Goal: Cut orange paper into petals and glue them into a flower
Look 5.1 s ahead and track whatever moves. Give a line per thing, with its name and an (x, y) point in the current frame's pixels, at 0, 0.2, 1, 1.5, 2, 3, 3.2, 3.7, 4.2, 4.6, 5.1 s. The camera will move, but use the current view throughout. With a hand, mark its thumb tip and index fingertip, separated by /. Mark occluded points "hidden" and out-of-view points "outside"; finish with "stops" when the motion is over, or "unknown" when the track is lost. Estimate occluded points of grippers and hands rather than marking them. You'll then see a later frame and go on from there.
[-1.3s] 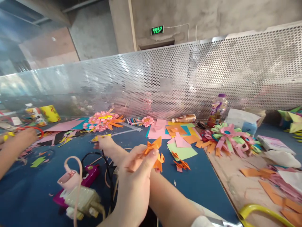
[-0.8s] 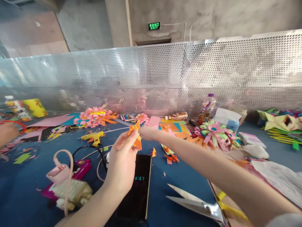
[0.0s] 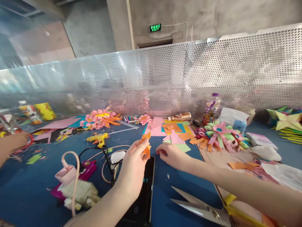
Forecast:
orange paper flower: (147, 144) (150, 147) (157, 153) (155, 152) (155, 151) (163, 156) (165, 157) (166, 158) stops
folded orange paper petal: (158, 152) (160, 151) (164, 155) (168, 152) (169, 153) (182, 146) (185, 145) (185, 147) stops
left hand: (148, 140)/(147, 142) (151, 142)/(149, 144) (158, 148)/(157, 151) (156, 147)/(155, 149) (156, 148)/(154, 149) (166, 153)/(166, 155) (168, 155)/(169, 156) (170, 157)/(171, 157) (172, 158)/(171, 158) (172, 159)/(172, 160) (173, 158)/(172, 162)
right hand: (162, 153)/(156, 154) (165, 151)/(158, 150) (164, 164)/(166, 162) (171, 160)/(166, 159) (170, 164)/(166, 163) (180, 150)/(188, 149) (180, 150)/(190, 150) (180, 151)/(190, 152) (179, 152)/(189, 153) (179, 153)/(188, 154) (179, 153)/(188, 155)

